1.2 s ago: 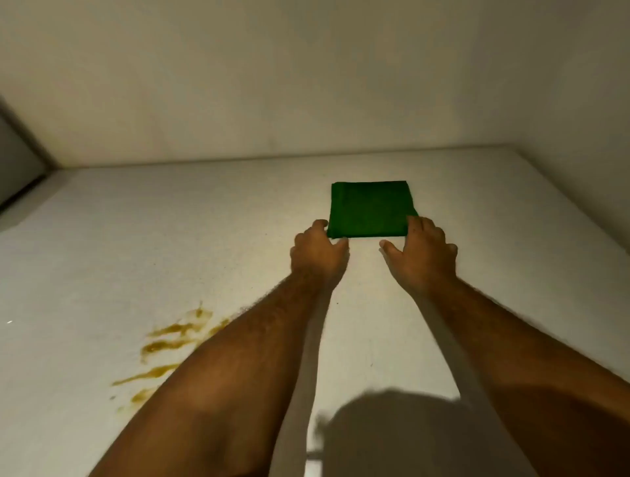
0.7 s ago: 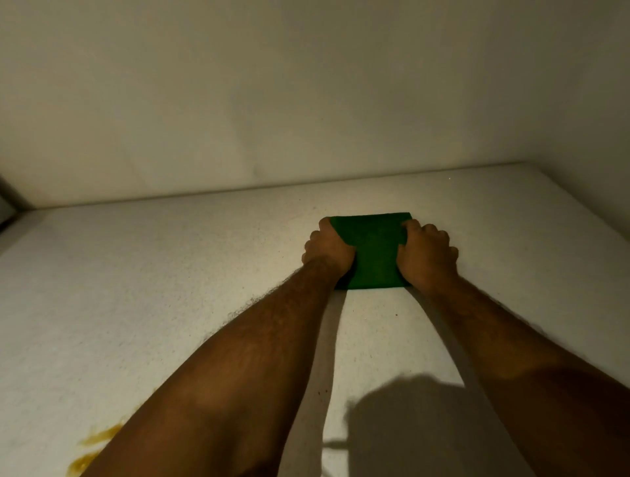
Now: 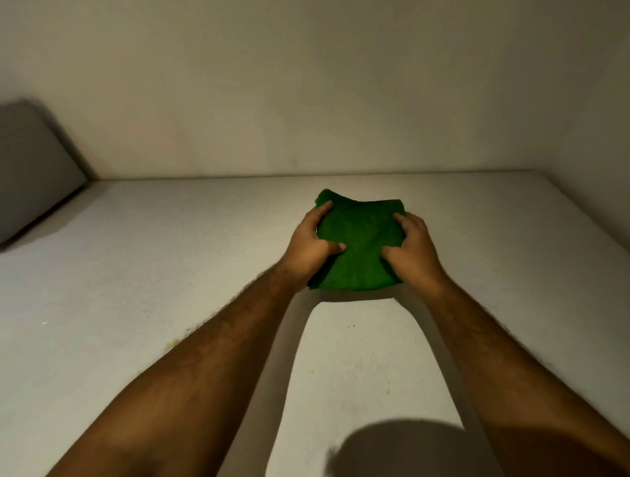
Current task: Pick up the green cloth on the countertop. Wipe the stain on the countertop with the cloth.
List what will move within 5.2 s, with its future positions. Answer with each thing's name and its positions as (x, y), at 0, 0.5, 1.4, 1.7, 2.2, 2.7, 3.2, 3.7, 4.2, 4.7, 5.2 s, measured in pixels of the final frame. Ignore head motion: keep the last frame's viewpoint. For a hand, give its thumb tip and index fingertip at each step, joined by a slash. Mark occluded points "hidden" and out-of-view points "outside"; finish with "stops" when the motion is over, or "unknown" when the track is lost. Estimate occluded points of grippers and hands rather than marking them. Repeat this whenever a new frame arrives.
green cloth: (360, 243) (291, 280) (238, 295) (267, 306) (187, 405) (219, 388) (207, 398) (132, 416) (295, 367) (170, 381) (276, 407)
left hand: (341, 250)/(329, 206) (298, 292)/(314, 215) (152, 334)/(168, 323) (130, 330)/(138, 306) (133, 327)/(134, 299) (131, 329)/(133, 299) (129, 324)/(128, 298) (125, 323)/(129, 302) (118, 339)/(121, 306) stops
right hand: (386, 253)/(394, 217) (340, 281)/(325, 297) (257, 292)/(255, 274) (280, 276)/(280, 276) (187, 366)/(212, 338) (188, 373)/(204, 343) (178, 374)/(215, 335) (102, 423)/(133, 367) (258, 346)/(294, 315) (134, 369)/(181, 327) (233, 375)/(293, 350)

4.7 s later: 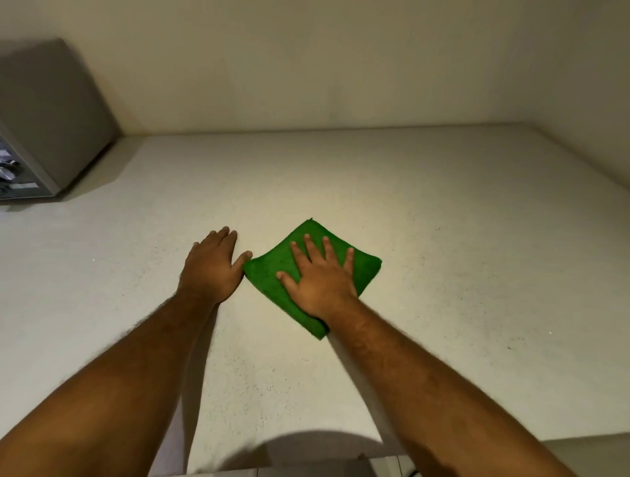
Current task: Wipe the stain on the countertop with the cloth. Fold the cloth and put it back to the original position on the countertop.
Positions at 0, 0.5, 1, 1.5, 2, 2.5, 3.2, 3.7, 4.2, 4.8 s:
green cloth: (314, 275) (409, 279) (304, 281) (423, 261) (295, 302) (308, 292) (410, 248) (456, 171) (452, 138) (438, 155)
left hand: (246, 252)/(231, 233) (247, 251)/(231, 231) (246, 252)/(231, 233) (247, 251)/(231, 231) (242, 253)/(236, 244) (284, 279)/(279, 264) (379, 222)/(391, 205) (415, 166)/(424, 137) (427, 137)/(426, 111) (436, 167)/(420, 156)
right hand: (284, 267)/(302, 240) (367, 263)/(402, 246) (268, 278)/(290, 244) (384, 247)/(415, 232) (260, 291)/(291, 259) (318, 265)/(336, 258) (432, 221)/(439, 221) (484, 161)/(496, 144) (474, 144)/(478, 122) (458, 169)/(456, 164)

